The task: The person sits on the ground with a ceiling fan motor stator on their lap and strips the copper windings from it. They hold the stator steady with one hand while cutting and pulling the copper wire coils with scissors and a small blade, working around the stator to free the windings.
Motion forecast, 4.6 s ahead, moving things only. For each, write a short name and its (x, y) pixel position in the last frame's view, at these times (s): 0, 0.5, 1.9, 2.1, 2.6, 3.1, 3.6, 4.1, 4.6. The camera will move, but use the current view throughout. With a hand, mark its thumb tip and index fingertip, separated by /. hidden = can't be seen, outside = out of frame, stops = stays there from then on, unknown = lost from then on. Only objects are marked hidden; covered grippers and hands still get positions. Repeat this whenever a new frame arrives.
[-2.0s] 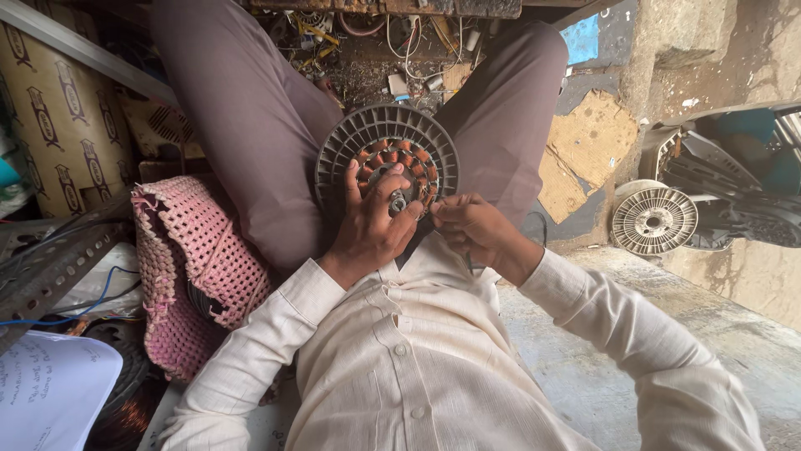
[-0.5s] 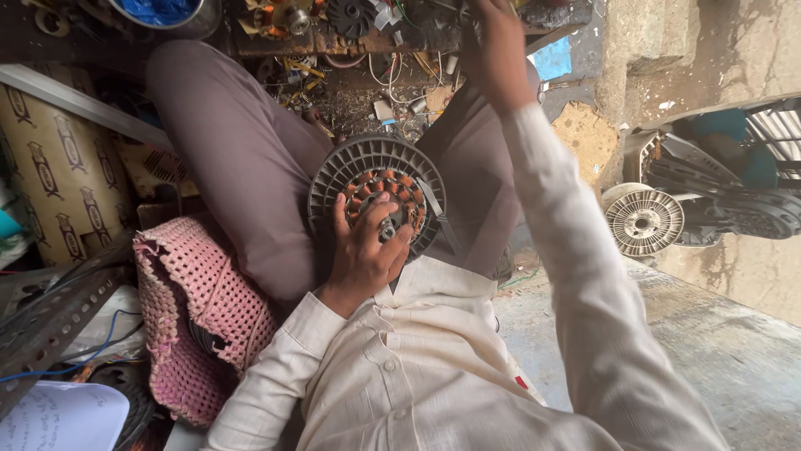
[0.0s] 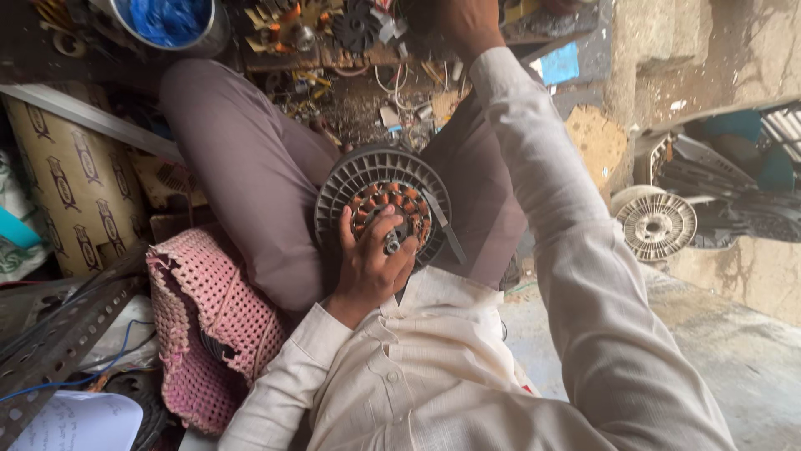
blue-handled screwdriver: hidden hidden (466, 253) (463, 252) (462, 265) (464, 265) (461, 272) (463, 268) (460, 274)
left hand: (425, 240)/(426, 230) (421, 248)/(419, 239) (423, 264)/(400, 250) (422, 262)/(397, 253) (423, 263)/(405, 246) stops

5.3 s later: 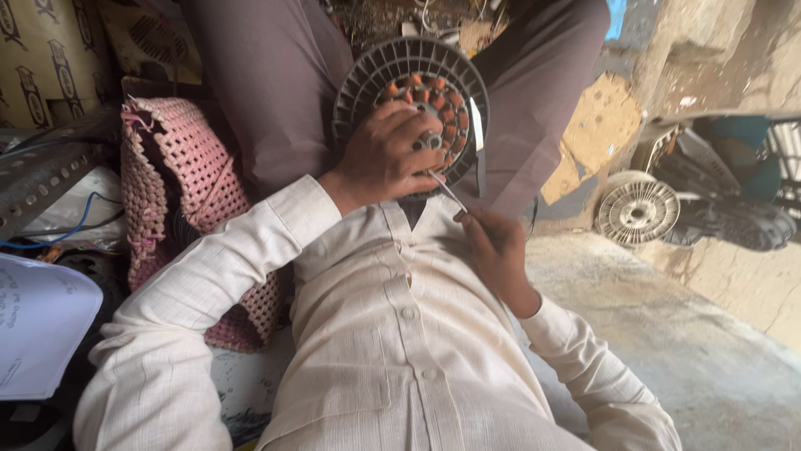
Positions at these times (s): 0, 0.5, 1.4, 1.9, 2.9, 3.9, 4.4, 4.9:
blue-handled screwdriver: (464, 209) (469, 213) (459, 217) (470, 209) (465, 191) (460, 217) stops
left hand: (441, 187)/(438, 162) (436, 195)/(439, 166) (422, 171)/(425, 165) (420, 172)/(424, 165) (421, 172)/(422, 165) (421, 185)/(413, 168) (422, 184)/(423, 164) (411, 174)/(418, 166)
right hand: (466, 219)/(458, 218) (471, 217)/(465, 219) (468, 218)/(457, 229) (475, 217)/(472, 210) (473, 199)/(465, 189) (456, 228)/(448, 203) (454, 221)/(450, 210) (458, 221)/(450, 214)

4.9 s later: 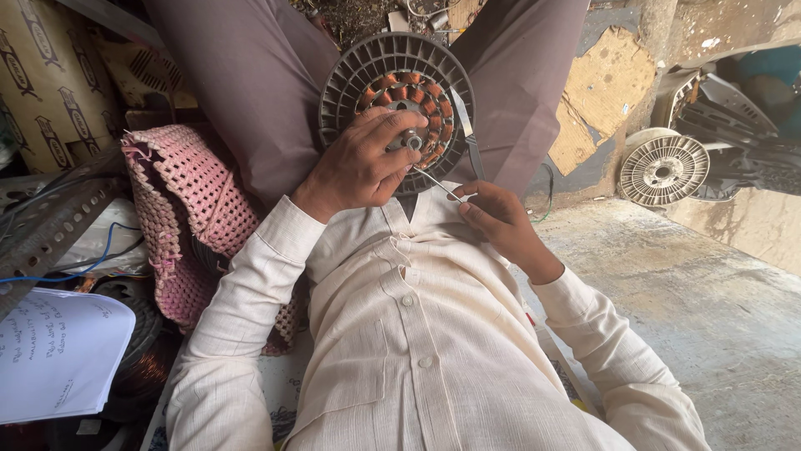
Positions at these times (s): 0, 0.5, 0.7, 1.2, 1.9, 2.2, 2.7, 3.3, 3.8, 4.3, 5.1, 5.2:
blue-handled screwdriver: (461, 200) (467, 198) (469, 196) (473, 193) (476, 186) (476, 187) (474, 186) (495, 165) (479, 102) (476, 97) (461, 94) (463, 96)
left hand: (406, 165)/(412, 157) (408, 168)/(406, 159) (415, 173)/(404, 162) (418, 178)/(404, 161) (406, 164)/(410, 159) (408, 158)/(415, 153) (416, 159)/(428, 154) (414, 148)/(430, 147) (420, 151)/(427, 147) (422, 150)/(425, 146) (422, 166)/(413, 158) (426, 174)/(415, 168)
right hand: (462, 206)/(454, 199) (471, 207)/(462, 197) (472, 204)/(464, 192) (475, 200)/(468, 189) (481, 198)/(473, 183) (480, 196)/(474, 183) (480, 198)/(472, 184) (495, 172)/(491, 163) (474, 118)/(478, 92) (469, 117)/(473, 86) (467, 119)/(467, 97) (467, 127)/(466, 106)

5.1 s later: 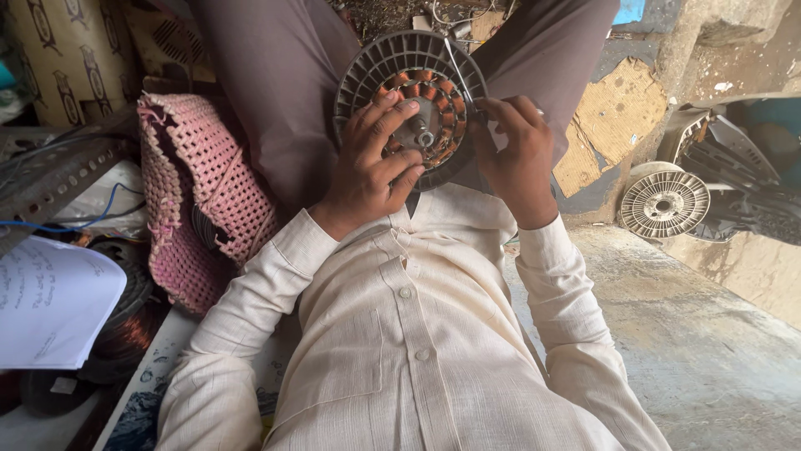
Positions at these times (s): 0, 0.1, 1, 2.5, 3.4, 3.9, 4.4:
fan motor stator with copper windings: (418, 119) (418, 119) (420, 118) (416, 123) (413, 126) (397, 145) (415, 118)
left hand: (427, 166)/(418, 157) (430, 174)/(419, 167) (454, 160)/(439, 122) (412, 164)/(403, 163) (420, 178)/(416, 173) (401, 195)/(394, 190) (388, 118)/(376, 73)
right hand: (476, 126)/(479, 105) (475, 134)/(477, 113) (451, 142)/(455, 149) (491, 110)/(494, 103) (468, 161)/(479, 138) (510, 111)/(518, 96) outside

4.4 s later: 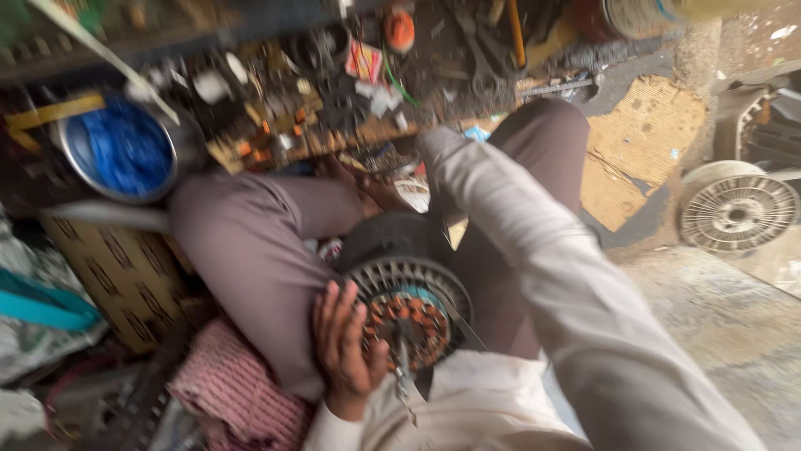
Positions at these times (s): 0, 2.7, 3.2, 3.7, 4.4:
fan motor stator with copper windings: (403, 332) hidden (394, 326) (401, 306) (398, 371)
right hand: (398, 156)/(386, 147) (372, 99)/(364, 74) (360, 137)/(349, 110) (434, 217)/(405, 191) (547, 430)/(533, 364)

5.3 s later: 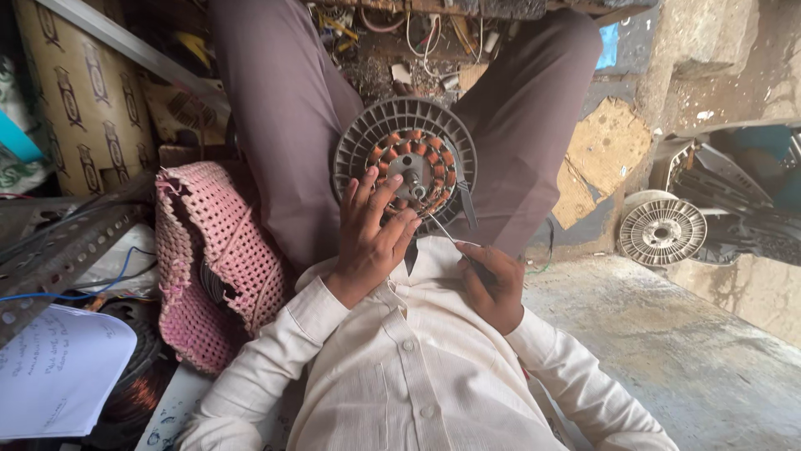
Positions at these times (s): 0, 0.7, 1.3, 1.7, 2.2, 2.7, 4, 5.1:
blue-handled screwdriver: (459, 248) (462, 242) (453, 248) (459, 245) (465, 238) (501, 145) (412, 127) (412, 127)
small metal blade: (463, 188) (463, 188) (463, 188) (463, 188) (463, 188) (463, 188) (462, 227) (448, 232)
left hand: (416, 222)/(410, 215) (417, 222)/(413, 218) (416, 214)/(410, 209) (419, 219)/(412, 207) (423, 209)/(414, 204) (401, 196)/(400, 194) (414, 230)/(413, 170) (435, 221)/(416, 173)
right hand: (467, 265)/(462, 246) (469, 267)/(460, 245) (466, 263)/(460, 252) (465, 262)/(457, 246) (479, 260)/(466, 237) (505, 171)/(509, 144) (467, 226)/(489, 191) (460, 231)/(459, 228)

